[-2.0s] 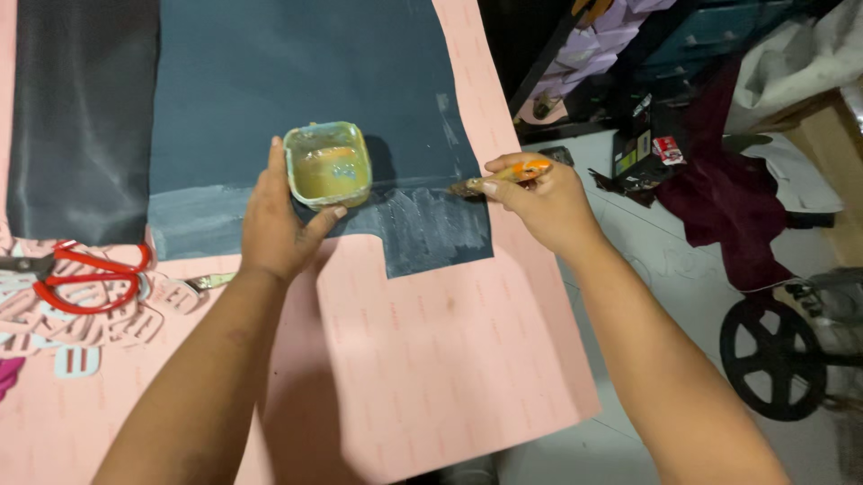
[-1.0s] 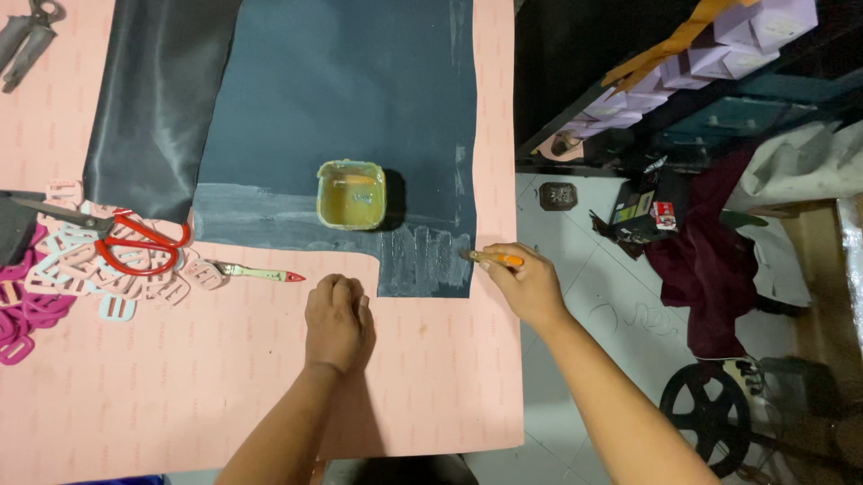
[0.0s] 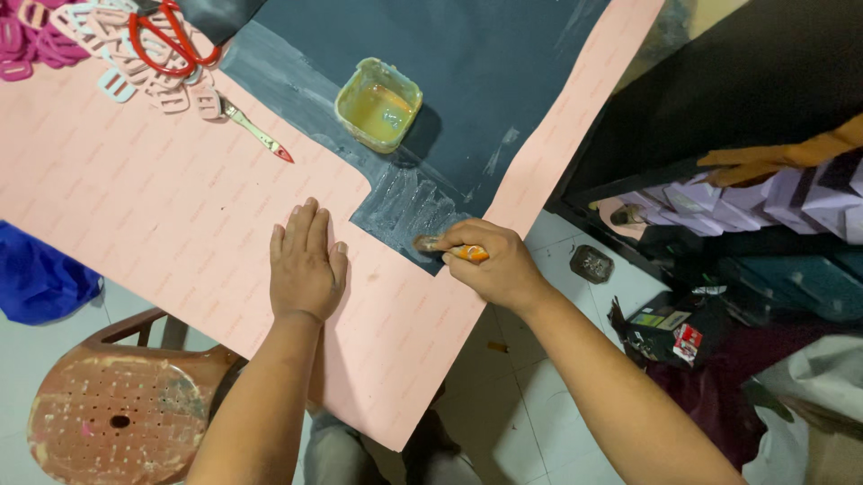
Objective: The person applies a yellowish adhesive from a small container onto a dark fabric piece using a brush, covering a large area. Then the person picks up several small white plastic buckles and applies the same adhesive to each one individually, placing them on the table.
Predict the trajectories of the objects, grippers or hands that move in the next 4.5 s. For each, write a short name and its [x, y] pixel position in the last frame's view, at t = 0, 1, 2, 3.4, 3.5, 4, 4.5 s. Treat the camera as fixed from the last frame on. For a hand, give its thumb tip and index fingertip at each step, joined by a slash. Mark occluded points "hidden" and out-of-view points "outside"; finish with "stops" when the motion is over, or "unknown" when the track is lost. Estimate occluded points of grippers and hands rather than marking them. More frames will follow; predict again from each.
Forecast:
small square glue container: [379, 105] [379, 105] [379, 105] [379, 105] [379, 105] [379, 105] [262, 78]
orange-handled brush: [452, 248] [435, 234] [416, 278] [417, 99] [420, 114] [431, 116] [422, 78]
left hand: [349, 232]/[324, 188] [309, 231]/[289, 188] [307, 275]/[275, 249] [273, 258]/[248, 244] [270, 255]/[245, 242] [245, 242]/[221, 228] [299, 100]/[154, 33]
right hand: [453, 261]/[442, 248] [436, 246]/[426, 234] [432, 291]/[415, 286] [412, 111]/[406, 101] [417, 124]/[407, 112] [430, 125]/[418, 111] [421, 88]/[415, 79]

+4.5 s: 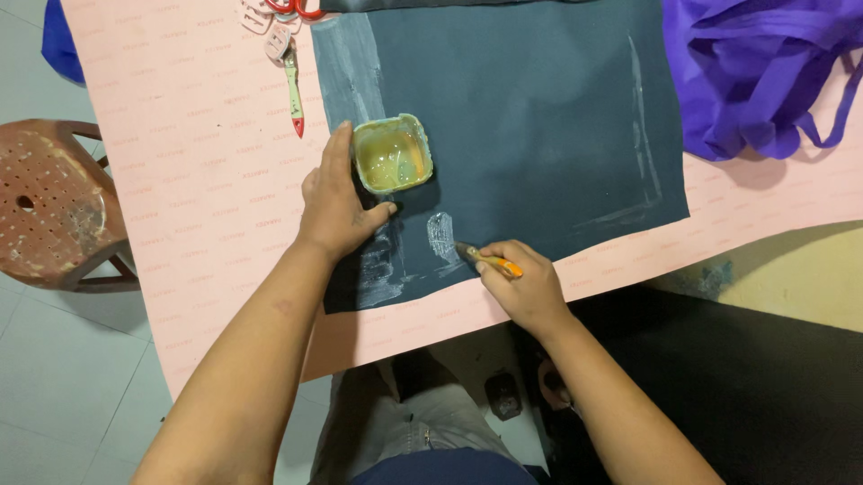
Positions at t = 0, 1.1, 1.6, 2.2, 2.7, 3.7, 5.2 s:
small square glue container: [392, 155] [324, 226] stops
orange-handled brush: [488, 260] [469, 336] [451, 357] [446, 389] [468, 390] [447, 379] [404, 452]
left hand: [399, 208]/[346, 110] [332, 210]/[250, 150] [290, 273]/[259, 238] [286, 289]/[254, 254] [284, 297]/[251, 263] [284, 316]/[252, 283] [293, 327]/[260, 293]
right hand: [481, 267]/[484, 255] [462, 342]/[461, 335] [443, 366]/[445, 358] [439, 392]/[442, 383] [462, 394]/[466, 388] [438, 385]/[439, 369] [401, 454]/[400, 445]

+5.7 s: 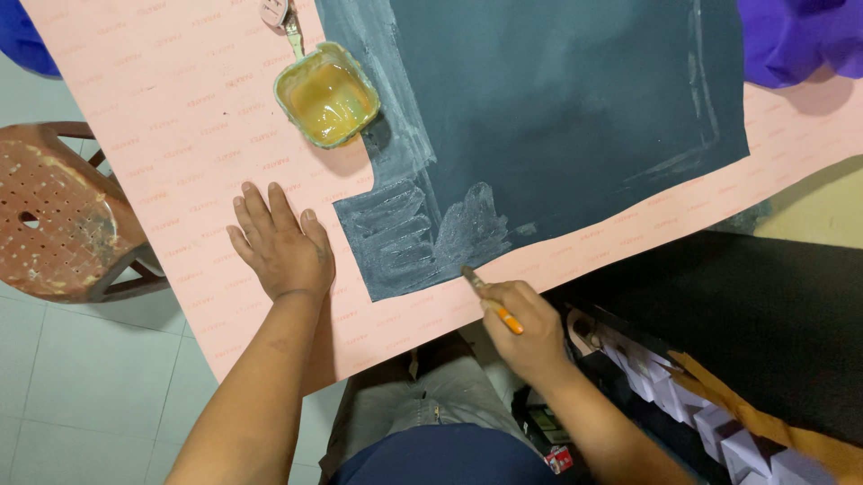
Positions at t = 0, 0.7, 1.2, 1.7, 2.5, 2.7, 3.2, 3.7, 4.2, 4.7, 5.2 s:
orange-handled brush: [492, 300] [480, 320] [452, 322] [454, 182] [480, 181] [515, 179] [518, 235] [495, 202] [480, 198] [466, 206] [485, 286]
left hand: [309, 207]/[268, 176] [312, 215]/[271, 184] [315, 219]/[273, 188] [324, 229]/[280, 198] [332, 238]/[290, 207] [331, 238]/[291, 206] [327, 237]/[288, 207] [325, 236]/[285, 204] [325, 235]/[284, 203] [329, 236]/[287, 205] [337, 238]/[296, 205]
right hand: [486, 303]/[488, 291] [479, 334]/[473, 314] [455, 331]/[451, 319] [448, 194]/[450, 173] [476, 196]/[474, 183] [503, 185]/[507, 176] [509, 242]/[512, 228] [487, 216]/[486, 206] [473, 210]/[470, 202] [462, 221]/[459, 207] [478, 290]/[472, 274]

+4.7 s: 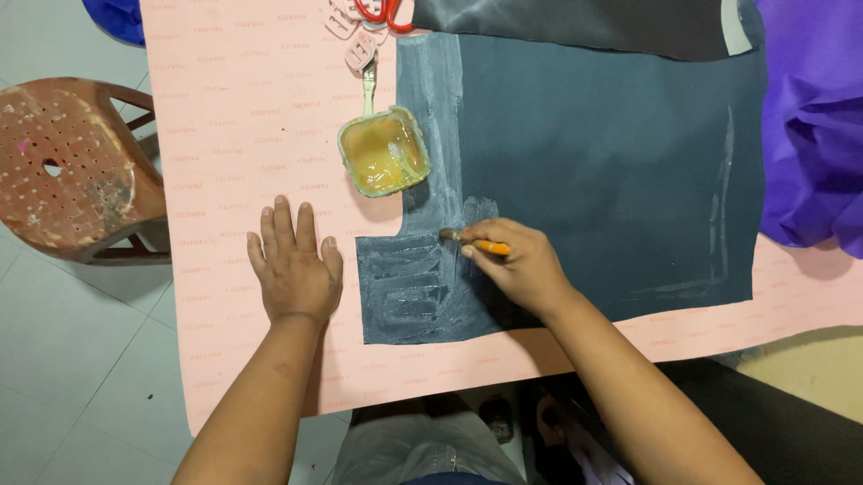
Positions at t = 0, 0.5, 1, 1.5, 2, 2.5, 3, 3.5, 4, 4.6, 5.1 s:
small square glue container: [384, 152] [384, 152] [384, 152] [438, 176] [470, 219] [388, 170] [376, 163] [374, 166] [377, 163] stops
orange-handled brush: [475, 242] [473, 325] [505, 316] [505, 211] [504, 205] [539, 143] [489, 71] [505, 149] [504, 202] [513, 202] [477, 120]
left hand: [334, 237]/[303, 196] [341, 240]/[312, 198] [353, 238]/[304, 191] [417, 207]/[381, 121] [440, 252]/[414, 176] [402, 217]/[336, 152] [388, 223]/[335, 160] [384, 224]/[335, 162] [388, 221]/[337, 161] [387, 223]/[341, 165] [384, 221]/[324, 161]
right hand: [467, 256]/[468, 243] [465, 328]/[464, 310] [496, 319]/[496, 307] [502, 226]/[503, 202] [503, 215]/[499, 200] [524, 147]/[530, 137] [473, 80]/[477, 66] [491, 157]/[493, 149] [495, 214]/[497, 204] [502, 212]/[505, 205] [467, 128]/[470, 121]

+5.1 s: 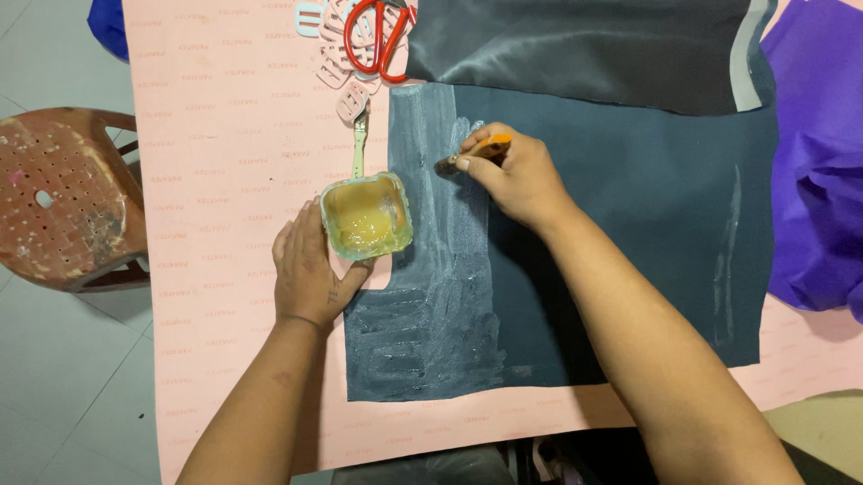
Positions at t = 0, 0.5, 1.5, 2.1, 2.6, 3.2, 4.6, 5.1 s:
small square glue container: [367, 217] [378, 204] [343, 221] [348, 229] [348, 234] [347, 239] [336, 245] [349, 246]
orange-handled brush: [473, 154] [488, 147] [448, 214] [435, 314] [450, 160] [440, 225] outside [457, 160]
large dark fabric piece: [577, 191] [577, 191] [577, 191] [577, 191] [577, 191] [577, 191] [579, 183] [602, 134]
left hand: [377, 254]/[316, 192] [390, 249]/[332, 166] [377, 256]/[313, 201] [377, 264]/[309, 209] [376, 270]/[308, 215] [376, 272]/[307, 219] [370, 276]/[294, 224] [374, 275]/[305, 223]
right hand: [463, 162]/[467, 154] [473, 161]/[473, 153] [438, 226]/[435, 212] [428, 321]/[425, 312] [435, 177]/[434, 168] [433, 228]/[431, 215] outside [456, 172]/[451, 158]

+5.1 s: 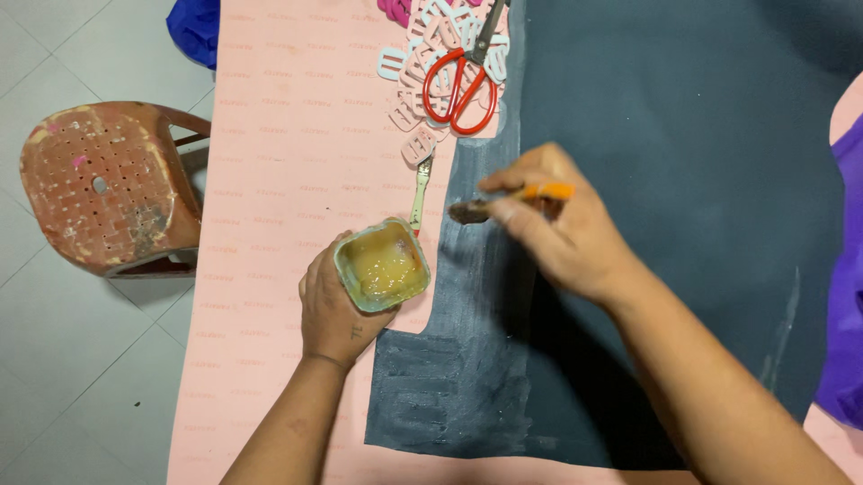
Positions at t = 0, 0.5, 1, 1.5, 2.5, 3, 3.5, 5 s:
orange-handled brush: [511, 202] [408, 285] [567, 270] [573, 140] [577, 128] [608, 131] [600, 176] [580, 194]
left hand: [402, 298]/[345, 237] [412, 299]/[352, 238] [414, 299]/[357, 238] [416, 299]/[361, 236] stops
right hand: [509, 214]/[505, 199] [407, 298]/[398, 279] [561, 271]/[556, 265] [564, 139]/[569, 130] [565, 138]/[568, 128] [596, 125]/[604, 121] [590, 173]/[600, 174] [573, 199]/[576, 194]

